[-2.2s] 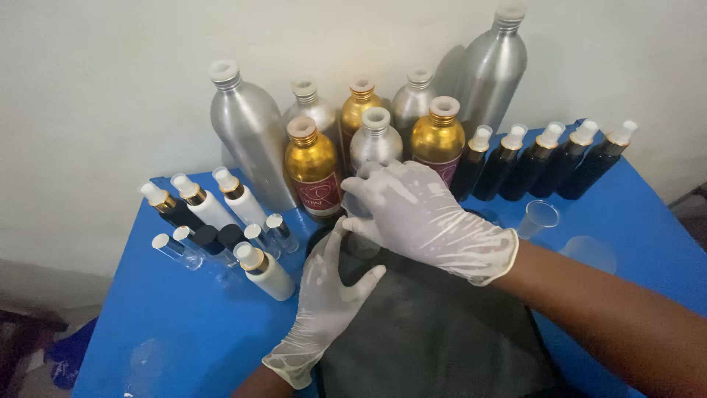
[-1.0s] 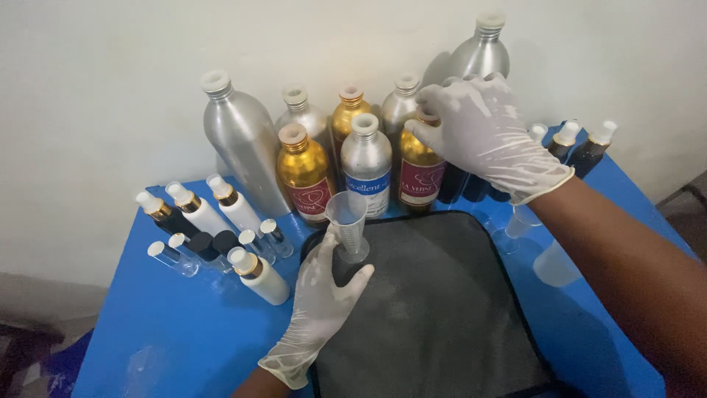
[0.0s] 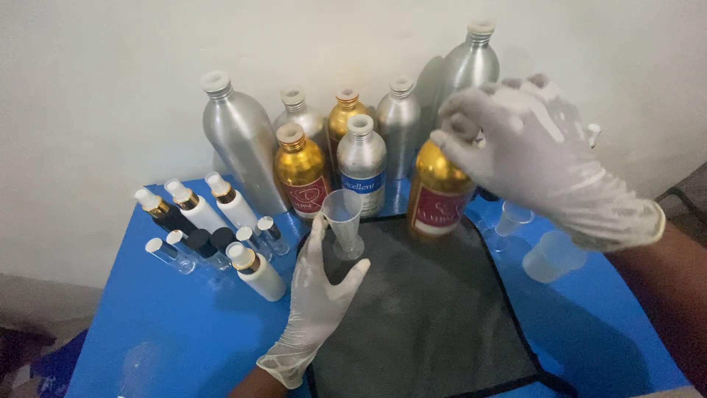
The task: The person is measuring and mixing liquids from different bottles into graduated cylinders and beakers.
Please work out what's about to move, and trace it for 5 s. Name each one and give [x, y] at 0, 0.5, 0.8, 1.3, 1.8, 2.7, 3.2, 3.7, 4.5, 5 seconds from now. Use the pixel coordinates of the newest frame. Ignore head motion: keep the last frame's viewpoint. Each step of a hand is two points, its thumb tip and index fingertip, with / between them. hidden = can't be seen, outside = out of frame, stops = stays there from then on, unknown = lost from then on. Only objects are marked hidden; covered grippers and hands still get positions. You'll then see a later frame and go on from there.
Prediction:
gold bottle with maroon label: [442, 188] [444, 237] [447, 234] [457, 231] [467, 229] [457, 229] [466, 229] [461, 226] [451, 235] [452, 234]
white bottle cap with red rim: [463, 126] [453, 196] [453, 195] [458, 194] [457, 197] [449, 193] [455, 197] [446, 227] [421, 345] [421, 346]
left hand: [366, 265]/[317, 215] [364, 265]/[308, 216] [383, 293]/[354, 241] [448, 224]/[462, 194] [464, 212]/[471, 186] [473, 209]/[440, 188] [463, 206]/[472, 185] [466, 244]/[449, 201] [420, 345]/[398, 306] [365, 251]/[331, 225]
right hand: [444, 133]/[449, 113] [436, 215]/[445, 182] [440, 254]/[468, 175] [427, 267]/[439, 203] [425, 270]/[438, 199] [422, 271]/[435, 206] [426, 269]/[437, 201] [426, 269]/[439, 199] [425, 273]/[438, 206] [423, 277]/[433, 212]

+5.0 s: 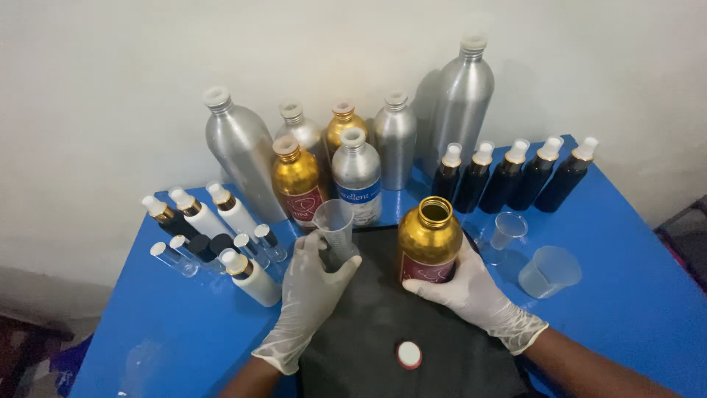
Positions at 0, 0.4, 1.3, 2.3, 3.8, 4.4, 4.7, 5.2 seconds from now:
gold bottle with maroon label: [430, 245] [423, 238] [410, 208] [408, 213] [402, 212] stops
left hand: [356, 261]/[324, 235] [356, 265]/[327, 253] [355, 266]/[332, 267] [357, 271]/[335, 266] stops
right hand: [409, 288]/[422, 223] [407, 280]/[431, 209] [400, 246]/[430, 176] [410, 243]/[428, 180] [419, 236]/[419, 179] stops

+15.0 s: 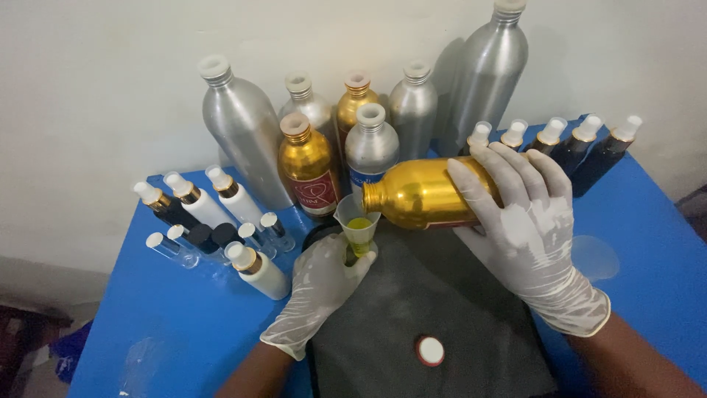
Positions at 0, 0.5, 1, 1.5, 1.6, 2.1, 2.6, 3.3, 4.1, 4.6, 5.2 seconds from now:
gold bottle with maroon label: [433, 193] [433, 194] [432, 194] [433, 195] [435, 194] [432, 195] [432, 197] [431, 205] [429, 214] stops
white bottle cap with red rim: [430, 352] [430, 352] [430, 352] [430, 352] [430, 352] [430, 352] [430, 352] [430, 352] [430, 352] [441, 291] [460, 198]
right hand: [452, 219]/[453, 162] [456, 219]/[453, 165] [455, 219]/[452, 163] [456, 226]/[451, 166] [457, 218]/[455, 162] [455, 223]/[454, 164] [453, 223]/[453, 165] [412, 249]/[439, 173] [434, 244]/[494, 148] [428, 380]/[415, 354] [461, 231]/[465, 210]

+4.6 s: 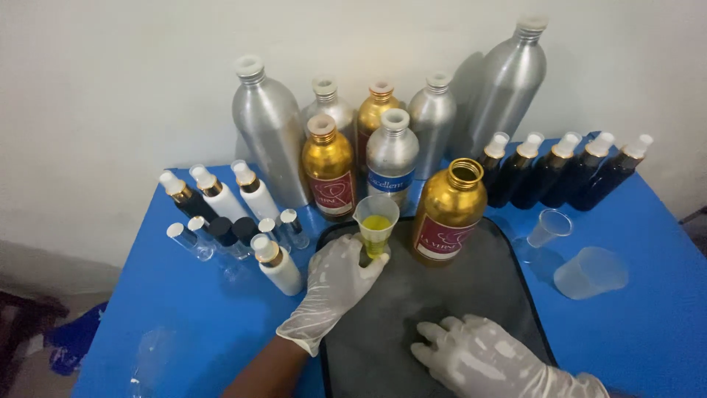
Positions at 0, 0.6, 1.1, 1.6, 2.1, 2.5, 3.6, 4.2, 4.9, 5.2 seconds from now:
gold bottle with maroon label: [449, 214] [449, 214] [449, 214] [449, 214] [449, 214] [452, 214] [451, 215] [454, 213] [457, 191] [452, 165]
white bottle cap with red rim: [463, 288] [485, 198] [468, 161] [465, 170] [467, 172] [475, 162] [471, 165] [479, 162] [480, 133] [473, 110]
right hand: [439, 378]/[426, 352] [487, 229]/[490, 210] [471, 174]/[478, 169] [483, 180]/[457, 163] [487, 186]/[453, 167] [442, 188]/[455, 158] [458, 181]/[486, 156] [459, 184]/[466, 157] [462, 157]/[471, 133] [454, 128]/[468, 103]

